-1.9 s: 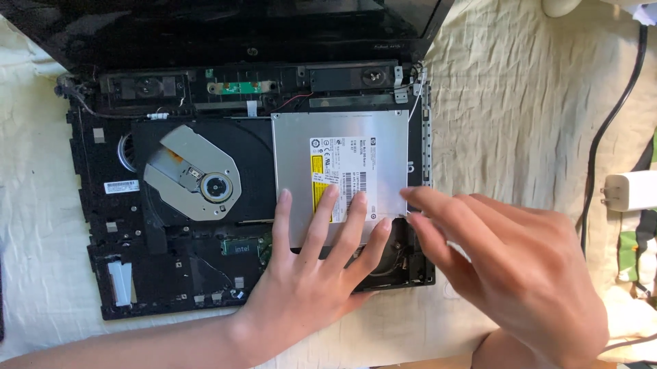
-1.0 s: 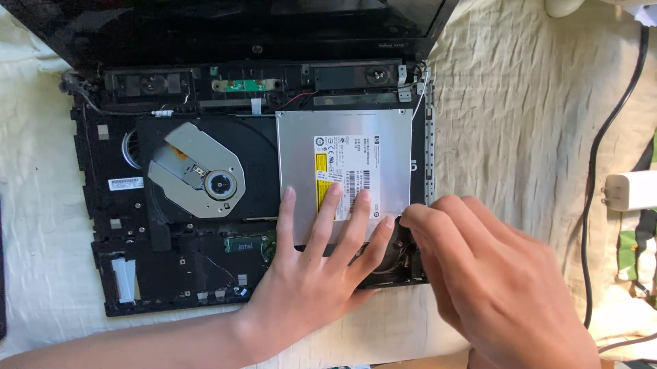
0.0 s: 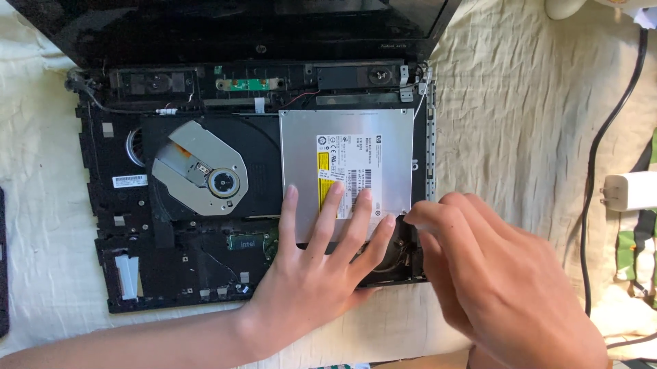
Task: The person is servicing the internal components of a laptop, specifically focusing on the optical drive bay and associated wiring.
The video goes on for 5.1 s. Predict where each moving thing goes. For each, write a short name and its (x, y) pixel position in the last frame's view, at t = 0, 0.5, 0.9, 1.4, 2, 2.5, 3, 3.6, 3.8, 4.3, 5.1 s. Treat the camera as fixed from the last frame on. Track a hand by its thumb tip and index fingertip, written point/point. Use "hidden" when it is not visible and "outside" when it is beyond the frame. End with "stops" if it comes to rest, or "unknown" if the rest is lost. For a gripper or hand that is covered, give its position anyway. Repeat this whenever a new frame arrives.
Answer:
silver optical drive with extended tray: (309, 169) (310, 169) (311, 167) (311, 167) (313, 167) (310, 166) (309, 167) (303, 171) (306, 162) (285, 239) (287, 195)
white precision screwdriver: (424, 219) (433, 223) (434, 224) (433, 220) (417, 217) (416, 212) (439, 224) (603, 165) outside (627, 141) outside
left hand: (377, 288)/(393, 219) (377, 288)/(392, 219) (378, 286)/(392, 216) (377, 281)/(392, 216) (378, 286)/(391, 215) (381, 285)/(393, 213) (379, 282)/(388, 215) (321, 216)/(340, 170) (315, 207)/(331, 195) (271, 174)/(260, 182) (325, 219)/(335, 143)
right hand: (427, 237)/(421, 219) (427, 238)/(439, 215) (425, 229)/(429, 184) (413, 223)/(426, 190) (427, 218)/(436, 217) (428, 231)/(432, 229) (415, 213)/(435, 228) (582, 135)/(598, 145) outside (624, 115)/(647, 139) outside

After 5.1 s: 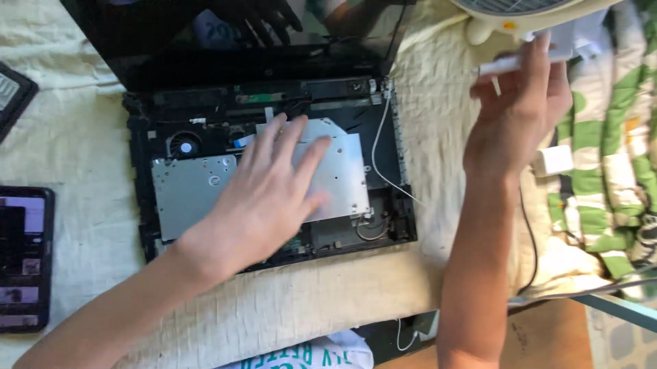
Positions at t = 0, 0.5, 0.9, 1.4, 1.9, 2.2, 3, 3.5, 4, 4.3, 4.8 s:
silver optical drive with extended tray: (293, 179) (274, 177) (276, 177) (281, 173) (282, 169) (281, 168) (277, 163) (269, 173) stops
white precision screwdriver: (518, 63) outside hidden hidden hidden hidden (386, 62) (343, 133) (346, 141) (369, 114) (370, 129)
tiny screw: hidden hidden hidden hidden hidden hidden hidden hidden hidden (274, 125) (305, 131)
left hand: (323, 195)/(326, 137) (338, 224)/(332, 151) (340, 220)/(337, 147) (340, 214)/(338, 146) (337, 211)/(336, 139) (338, 210)/(336, 139) (353, 215)/(334, 129) (302, 171)/(307, 140) (285, 164)/(284, 155) (256, 124)/(277, 126) (282, 119)/(297, 121)
right hand: (542, 41)/(525, 58) outside (398, 78)/(380, 61) (375, 71)/(360, 75) (367, 88)/(358, 88) (366, 88)/(357, 90) (360, 78)/(357, 86) (323, 153)/(325, 169) (300, 161)/(305, 149) (346, 112)/(313, 90) (331, 153)/(356, 121)

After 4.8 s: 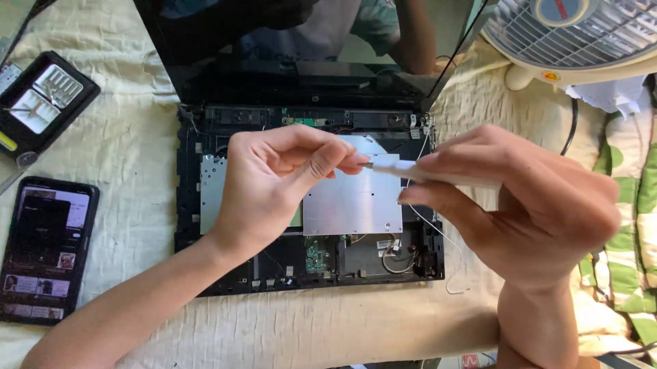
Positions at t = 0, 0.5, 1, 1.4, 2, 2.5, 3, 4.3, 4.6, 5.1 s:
silver optical drive with extended tray: (323, 197) (323, 197) (323, 197) (323, 197) (323, 197) (323, 197) (323, 197) (318, 179) stops
white precision screwdriver: (436, 174) (428, 180) (429, 188) (431, 216) (414, 220) (392, 213) (377, 219) (438, 194) stops
tiny screw: (361, 164) (352, 165) (346, 175) (352, 190) (347, 219) (343, 227) (327, 242) hidden hidden hidden
left hand: (343, 151)/(353, 153) (342, 172)/(362, 162) (337, 183)/(359, 172) (350, 195)/(354, 186) (334, 212)/(344, 207) (331, 222)/(340, 219) (331, 246)/(335, 238) (368, 233)/(391, 201) stops
right hand: (392, 192)/(423, 164) (400, 182)/(416, 170) (409, 191)/(425, 169) (399, 216)/(422, 192) (410, 224)/(397, 205) (413, 198)/(372, 223) (399, 200)/(354, 225) (413, 194)/(426, 198) (409, 196)/(426, 196) (405, 200)/(432, 204)

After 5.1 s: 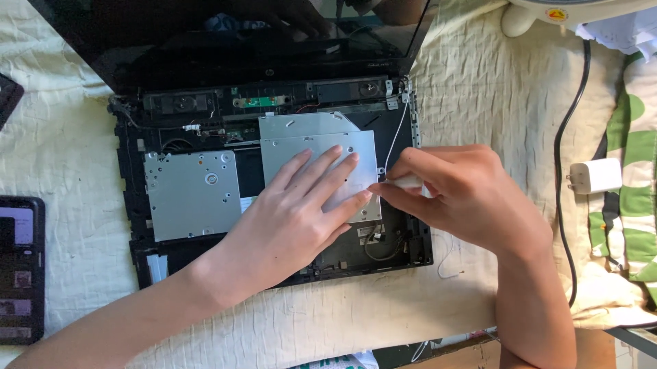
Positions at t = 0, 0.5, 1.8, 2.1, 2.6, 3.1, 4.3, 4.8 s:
white precision screwdriver: (409, 182) (393, 186) (419, 165) (415, 165) (414, 175) (401, 172) (401, 177) (395, 180)
left hand: (344, 224)/(368, 192) (349, 223)/(359, 184) (392, 187)/(391, 178) (392, 189)/(392, 179) (393, 192)/(391, 179) (392, 177)/(391, 182) (389, 185)/(406, 177) (398, 190)/(387, 185)
right hand: (377, 190)/(407, 194) (367, 200)/(415, 199) (394, 156)/(435, 178) (389, 162)/(427, 173) (390, 171)/(425, 181) (366, 190)/(413, 171) (378, 202)/(396, 159) (364, 185)/(426, 196)

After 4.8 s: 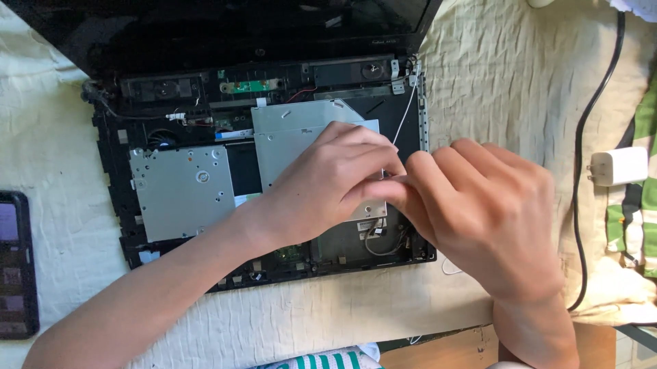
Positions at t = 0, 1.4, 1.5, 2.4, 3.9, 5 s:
silver optical drive with extended tray: (273, 168) (273, 168) (273, 168) (273, 187) (248, 228) (273, 203)
white precision screwdriver: (400, 179) (405, 188) (407, 187) (433, 119) (432, 96) (440, 75)
left hand: (403, 189)/(391, 182) (394, 189)/(393, 189) (390, 187)/(392, 191) (315, 248)/(335, 145) (262, 182)/(270, 175) (283, 188)/(234, 117)
right hand: (364, 185)/(434, 197) (396, 186)/(414, 203) (397, 180)/(409, 200) (456, 88)/(447, 104) (456, 63)/(442, 87) (465, 63)/(464, 71)

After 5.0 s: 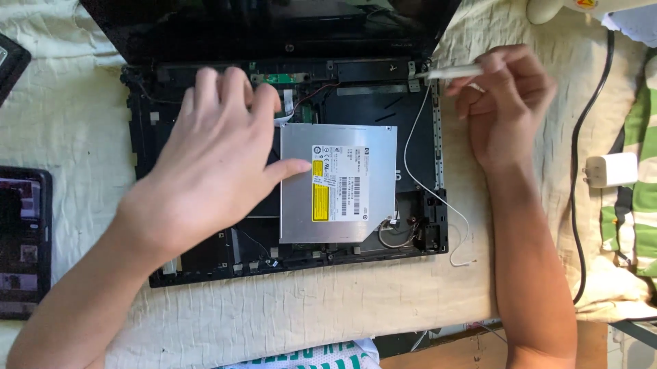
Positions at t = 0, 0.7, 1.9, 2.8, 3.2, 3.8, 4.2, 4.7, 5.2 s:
silver optical drive with extended tray: (300, 184) (314, 166) stops
white precision screwdriver: (459, 72) (476, 43) (412, 34) (410, 32) (409, 29) (409, 31) (407, 33) (395, 33) (417, 25)
left hand: (309, 171)/(266, 102) (315, 154)/(278, 106) (321, 154)/(286, 103) (323, 154)/(286, 103) (325, 154)/(289, 99) (325, 154)/(287, 100) (325, 154)/(288, 99) (325, 155)/(289, 99) (327, 145)/(295, 90)
right hand: (482, 61)/(481, 69) (483, 49)/(470, 31) (425, 50)/(403, 57) (407, 56)/(405, 59) (412, 53)/(410, 59) (415, 54)/(408, 60) (413, 57)/(410, 61) (410, 57)/(411, 65) (408, 62)/(418, 70)

